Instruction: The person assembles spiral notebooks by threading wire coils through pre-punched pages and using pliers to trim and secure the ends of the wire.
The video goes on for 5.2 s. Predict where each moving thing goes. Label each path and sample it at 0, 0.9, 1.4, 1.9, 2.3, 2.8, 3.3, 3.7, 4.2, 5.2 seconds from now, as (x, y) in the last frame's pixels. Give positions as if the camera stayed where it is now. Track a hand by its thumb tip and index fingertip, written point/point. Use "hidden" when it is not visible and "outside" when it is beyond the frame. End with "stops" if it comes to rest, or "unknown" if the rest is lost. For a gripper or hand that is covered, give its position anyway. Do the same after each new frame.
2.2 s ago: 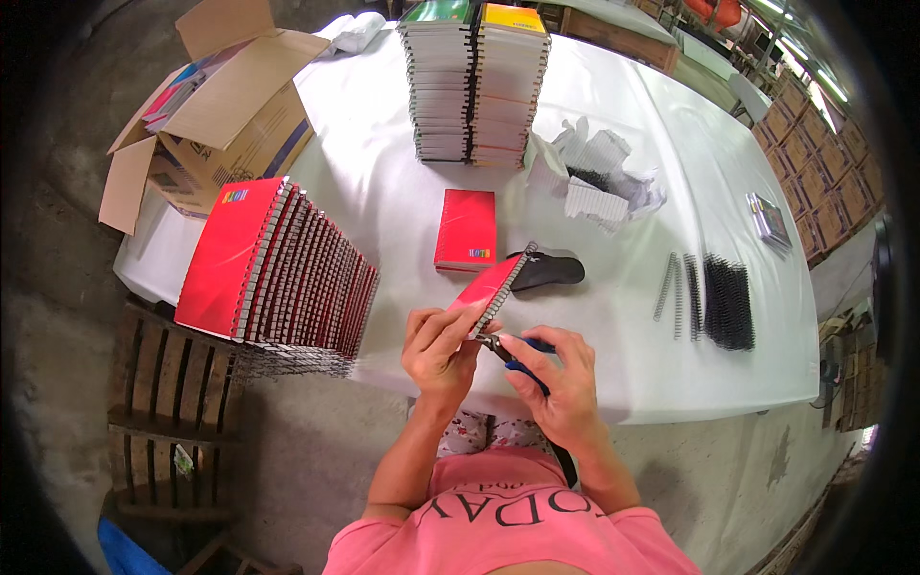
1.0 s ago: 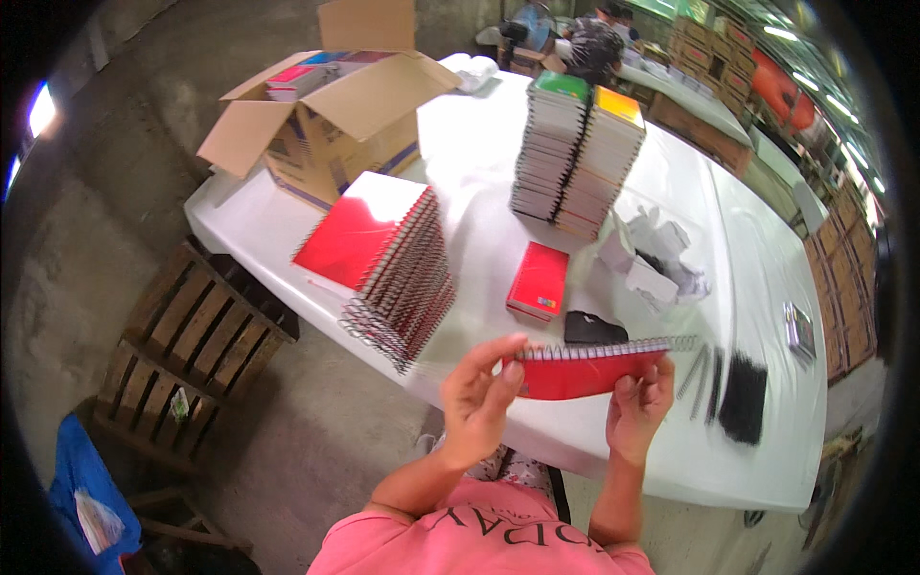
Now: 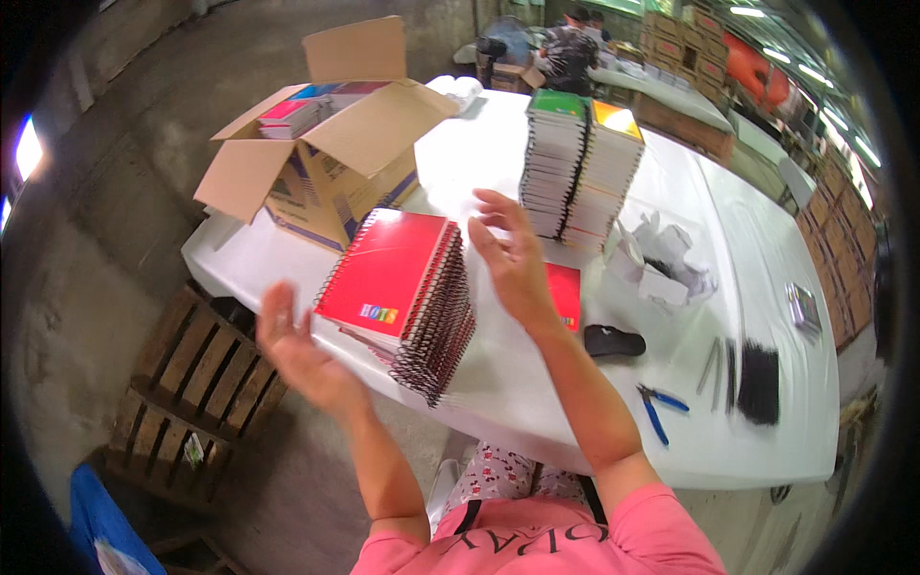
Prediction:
red spiral notebook: (563, 295) (539, 302) (547, 378) (546, 377) (547, 376) (545, 378) (546, 380) (552, 375) (560, 385) (563, 391)
black rubber sole piece: (614, 342) (614, 342) (614, 342) (614, 342) (614, 342) (614, 342) (614, 342) (614, 342) (614, 342) (626, 397)
black wire coil: (707, 367) (707, 367) (715, 351) (675, 369) (620, 390) (611, 388) (611, 392) (613, 391) (630, 412) (633, 424)
left hand: (274, 342)/(269, 293) (514, 303)/(505, 290) (541, 382)/(553, 372) (582, 389)/(560, 376) (582, 391)/(565, 374) (583, 394)/(561, 379) (584, 393)/(561, 380) (583, 396)/(563, 376) (579, 400)/(562, 380) (581, 410)/(562, 385)
right hand: (472, 224)/(479, 198) (547, 324)/(571, 313) (707, 359)/(722, 346) (630, 386)/(623, 375) (601, 393)/(595, 380) (602, 388)/(591, 382) (602, 388)/(591, 384) (591, 396)/(588, 387) (609, 390)/(598, 370) (610, 389)/(601, 378)

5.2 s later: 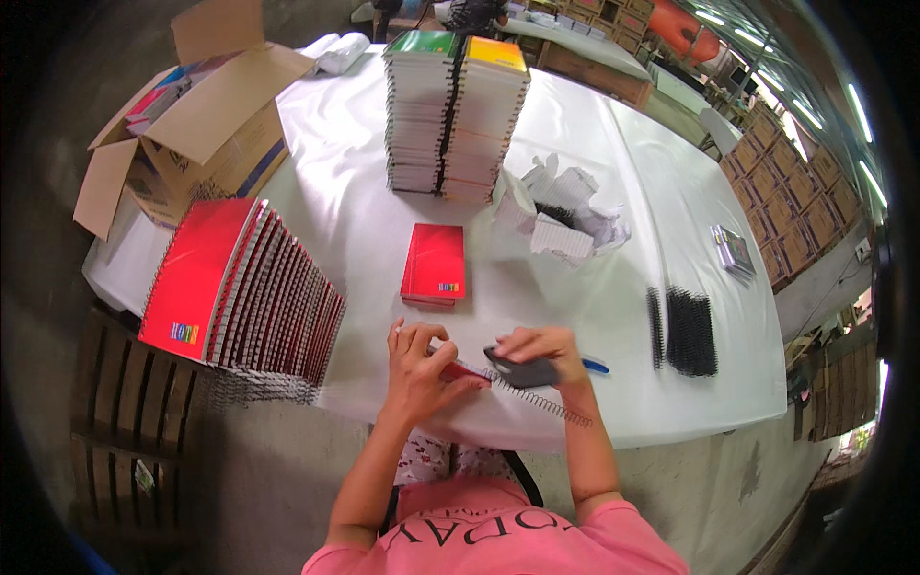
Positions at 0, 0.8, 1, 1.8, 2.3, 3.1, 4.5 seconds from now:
red spiral notebook: (450, 368) (460, 364) (468, 363) (468, 361) (470, 338) (463, 332) (382, 284)
blue-handled pliers: (591, 367) (591, 367) (591, 367) (591, 367) (561, 373) (497, 387) (577, 378)
black rubber sole piece: (523, 369) (502, 345) (500, 334) (509, 303) (585, 300) stops
black wire coil: (536, 400) (514, 381) (510, 370) (488, 354) (483, 323) (478, 324) (358, 250)
left hand: (476, 385)/(449, 361) (478, 376)/(440, 347) (478, 375)/(429, 330) (468, 360)/(430, 326) (449, 344)/(438, 332) (464, 356)/(439, 350) (268, 571)/(165, 520)
right hand: (506, 359)/(492, 349) (502, 354)/(483, 338) (503, 346)/(488, 324) (533, 318)/(514, 298) (551, 391)/(569, 351) (496, 410)/(493, 371) (446, 261)/(443, 202)

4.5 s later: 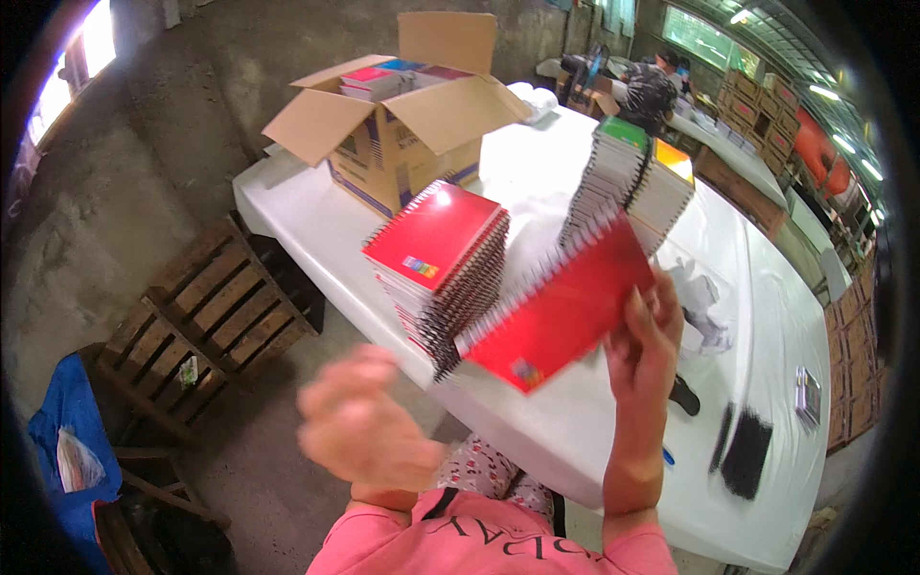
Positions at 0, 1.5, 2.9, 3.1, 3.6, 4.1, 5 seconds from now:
red spiral notebook: (561, 306) (434, 234) stops
red spiral notebook: (573, 317) (573, 317) (513, 377) (510, 390) (525, 398) (532, 400) (542, 425)
black wire coil: (543, 276) (418, 240) stops
black wire coil: hidden hidden (727, 418) (724, 413) (681, 418) (608, 422) (609, 444)
left hand: (430, 459)/(362, 380) (302, 286)/(314, 242) (546, 388)/(557, 380) (553, 399)/(554, 390) (576, 406)/(561, 392) (577, 411)/(568, 386) (574, 432)/(560, 404)
right hand: (631, 297)/(635, 261) (561, 225)/(573, 204) (719, 424)/(736, 413) (719, 431)/(733, 412) (666, 416)/(667, 393) (595, 420)/(591, 405) (688, 415)/(685, 391)

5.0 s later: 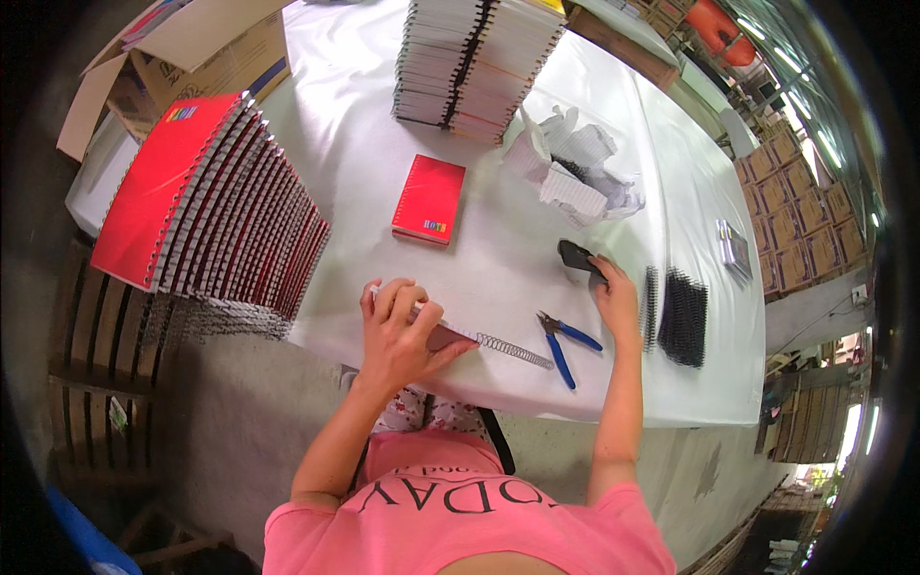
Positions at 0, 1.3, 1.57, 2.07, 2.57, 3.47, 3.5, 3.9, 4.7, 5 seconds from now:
red spiral notebook: (434, 331) (452, 319) (450, 318) (452, 320) (452, 320) (451, 269) (450, 268) (436, 267) (461, 279) (366, 239)
blue-handled pliers: (561, 341) (561, 341) (561, 341) (561, 341) (561, 341) (476, 341) (474, 339) (461, 350) (582, 340) (582, 340)
black rubber sole piece: (581, 259) (483, 299) (510, 303) (452, 309) (455, 279) (573, 253) stops
black wire coil: (513, 351) (511, 335) (487, 329) (488, 336) (470, 322) (461, 266) (460, 265) (456, 259) (469, 242) (338, 197)
left hand: (466, 345)/(435, 318) (452, 314)/(424, 292) (458, 316)/(419, 287) (461, 324)/(413, 272) (457, 322)/(419, 275) (431, 300)/(425, 275) (429, 300)/(424, 275) (423, 304)/(423, 279) (400, 288)/(385, 256) (204, 554)/(91, 469)
right hand: (603, 287)/(594, 259) (494, 307)/(481, 292) (492, 310)/(481, 300) (477, 299)/(458, 282) (496, 283)/(478, 263) (466, 362)/(486, 325) (460, 358)/(479, 322) (445, 367)/(452, 332) (524, 322)/(548, 273) (462, 196)/(474, 102)

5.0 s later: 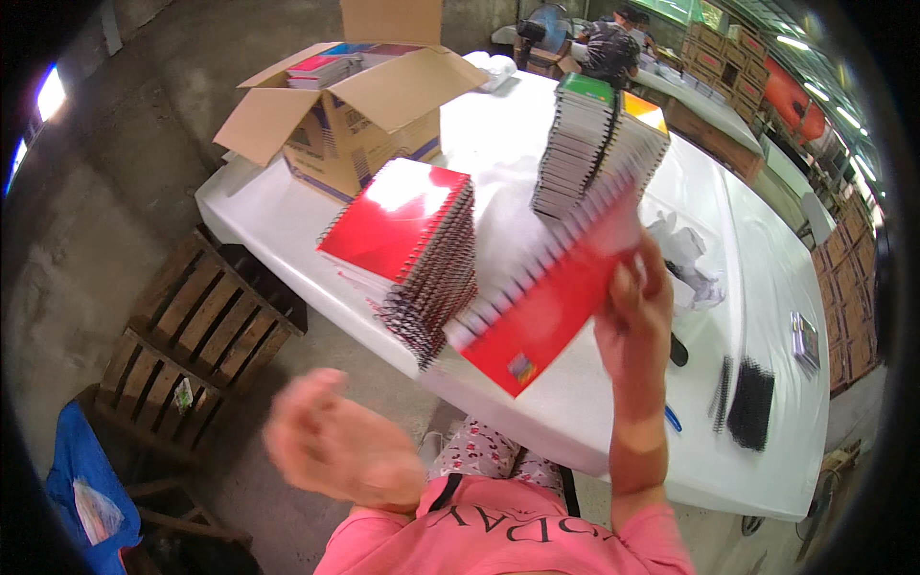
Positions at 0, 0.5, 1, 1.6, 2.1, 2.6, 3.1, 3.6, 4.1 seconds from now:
red spiral notebook: (551, 292) (392, 216) stops
red spiral notebook: (557, 283) (557, 283) (556, 283) (554, 316) (548, 365) (546, 366) (545, 366) (551, 369) (557, 371)
black rubber sole piece: (677, 349) (677, 349) (677, 349) (677, 349) (677, 349) (677, 349) (677, 349) (677, 349) (658, 334)
black wire coil: (543, 262) (358, 197) (347, 195) stops
black wire coil: hidden hidden hidden hidden (726, 400) (708, 389) (615, 389) (616, 391) (619, 396)
black wire coil: hidden hidden hidden hidden (740, 361) (691, 342) stops
left hand: (376, 481)/(281, 388) (328, 249)/(324, 210) (420, 531)/(382, 499) (547, 318)/(550, 305) (580, 387)/(565, 360) (582, 380)/(565, 364) (583, 386)/(571, 370) (577, 385)/(565, 365) (581, 394)/(569, 367)
right hand: (612, 273)/(619, 216) (444, 185)/(451, 159) (563, 297)/(603, 269) (587, 362)/(617, 322) (734, 384)/(743, 366) (709, 377)/(712, 352) (610, 383)/(603, 376) (608, 387)/(607, 369) (670, 356)/(666, 335)

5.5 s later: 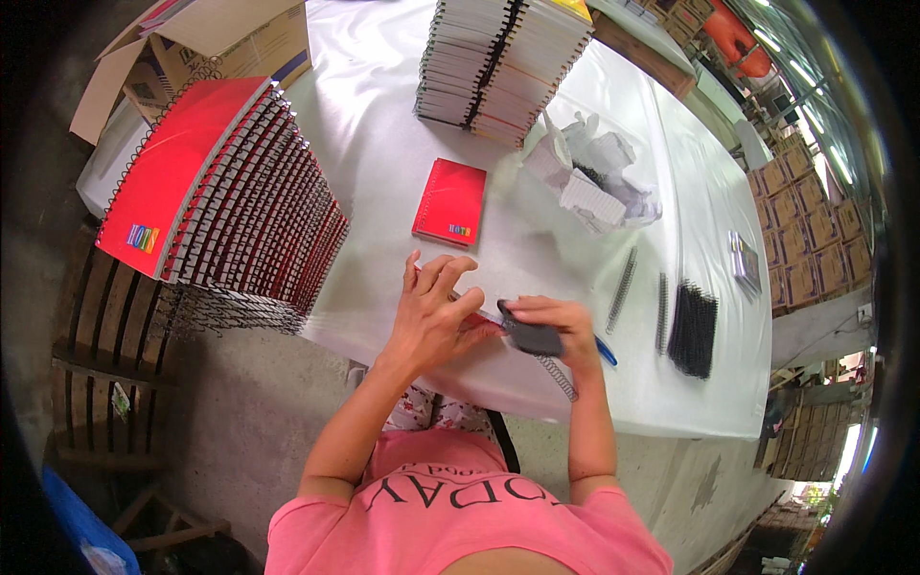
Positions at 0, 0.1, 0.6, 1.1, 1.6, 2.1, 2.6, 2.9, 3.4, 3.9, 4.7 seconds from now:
red spiral notebook: (467, 313) (468, 316) (462, 309) (467, 312) (475, 319) (465, 310) (482, 277) (482, 272) (475, 270) (431, 339) (165, 172)
blue-handled pliers: (604, 351) (604, 351) (604, 351) (604, 351) (604, 351) (579, 337) (545, 349) (510, 344) (520, 347) (612, 480) hidden
black rubber sole piece: (532, 332) (541, 348) (500, 304) (516, 304) (449, 293) (517, 244) stops
black wire coil: (553, 372) (553, 384) (521, 347) (494, 322) (496, 326) (480, 302) (489, 275) (490, 275) (486, 256) (418, 289) (212, 180)
left hand: (489, 328)/(467, 310) (487, 330)/(465, 311) (467, 312)/(452, 298) (461, 301)/(428, 262) (472, 324)/(428, 262) (445, 300)/(434, 281) (465, 295)/(464, 272) (453, 303)/(467, 275) (435, 282)/(414, 249) (341, 471)/(283, 427) (130, 259)/(124, 191)
right hand: (526, 330)/(514, 313) (533, 343)/(523, 330) (516, 310)/(497, 286) (513, 305)/(497, 285) (474, 300)/(453, 280) (566, 350)/(597, 317) (519, 369)/(538, 324) (488, 364)/(493, 319) (504, 363)/(518, 322) (513, 285)/(553, 158) (172, 90)/(171, 10)

